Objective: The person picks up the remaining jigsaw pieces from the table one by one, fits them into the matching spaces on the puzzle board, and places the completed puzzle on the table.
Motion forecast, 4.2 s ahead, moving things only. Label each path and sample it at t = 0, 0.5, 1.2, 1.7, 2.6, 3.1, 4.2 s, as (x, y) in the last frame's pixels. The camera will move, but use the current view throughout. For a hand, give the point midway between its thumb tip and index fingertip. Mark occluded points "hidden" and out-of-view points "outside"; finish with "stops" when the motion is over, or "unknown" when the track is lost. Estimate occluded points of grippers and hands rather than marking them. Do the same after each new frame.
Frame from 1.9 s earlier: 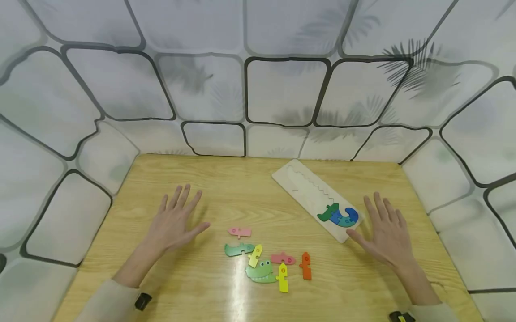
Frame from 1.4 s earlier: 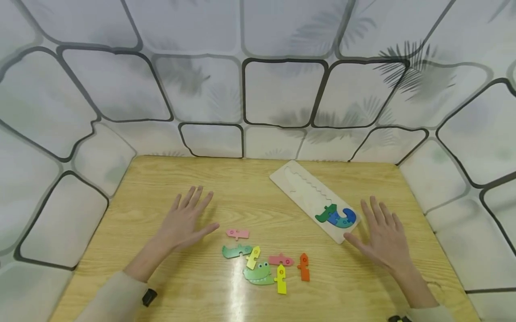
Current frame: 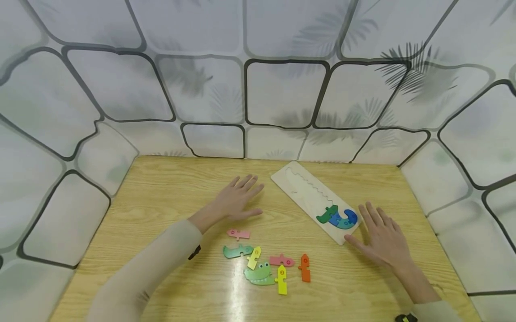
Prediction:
wooden puzzle board with blue and green tail pieces: (316, 201) (316, 201) (316, 201) (317, 201) (316, 200) (314, 199) (306, 197)
left hand: (263, 197) (273, 195) (282, 195) unknown
right hand: (353, 221) (350, 224) (348, 227) (349, 227) (351, 224) (350, 222) (345, 213)

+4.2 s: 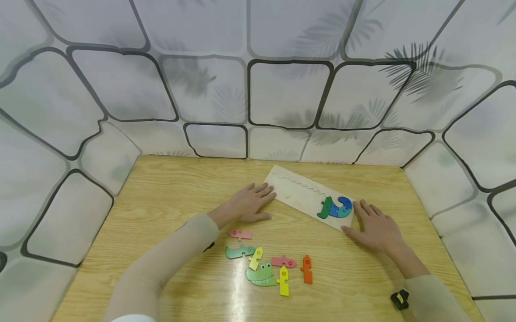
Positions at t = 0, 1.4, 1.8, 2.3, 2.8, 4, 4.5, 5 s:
wooden puzzle board with blue and green tail pieces: (309, 198) (297, 196) (293, 196) (290, 196) (284, 197) (280, 203) stops
left hand: (274, 204) (264, 210) (262, 212) (258, 214) (253, 216) (249, 225) (249, 227) (242, 214)
right hand: (347, 215) (336, 206) (333, 205) (329, 204) (324, 203) (321, 206) stops

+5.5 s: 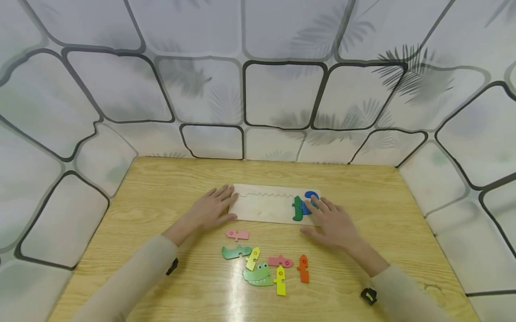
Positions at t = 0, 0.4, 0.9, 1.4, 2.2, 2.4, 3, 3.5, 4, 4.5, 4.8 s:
right hand: (304, 215) (295, 222) (287, 229) (275, 242) (266, 261) (264, 266) (262, 273) stops

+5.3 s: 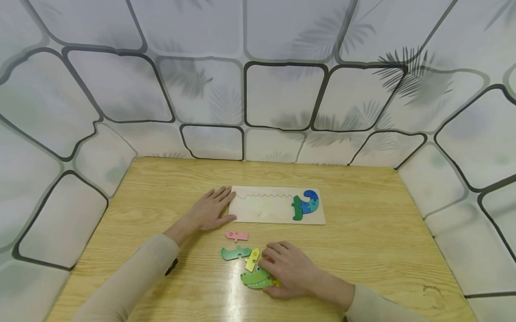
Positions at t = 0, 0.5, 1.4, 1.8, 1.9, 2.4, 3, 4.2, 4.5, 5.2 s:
light green crocodile head piece: (257, 279) (257, 269) (265, 242) (263, 236) (263, 234) (260, 226) (259, 218) (256, 206) (254, 204) (251, 202)
right hand: (260, 276) (261, 266) (267, 242) (266, 236) (266, 234) (264, 226) (262, 218) (258, 206) (256, 204) (253, 202)

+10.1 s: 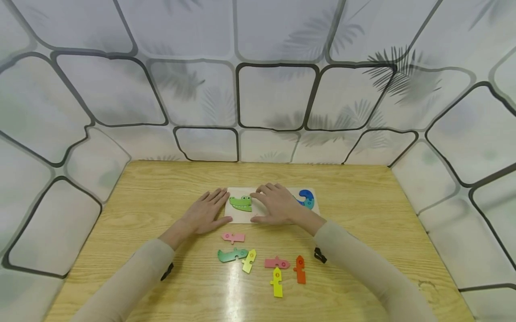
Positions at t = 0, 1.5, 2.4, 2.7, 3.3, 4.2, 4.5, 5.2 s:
right hand: (250, 207) (255, 229) (253, 246) (252, 250) (250, 256) (249, 262) stops

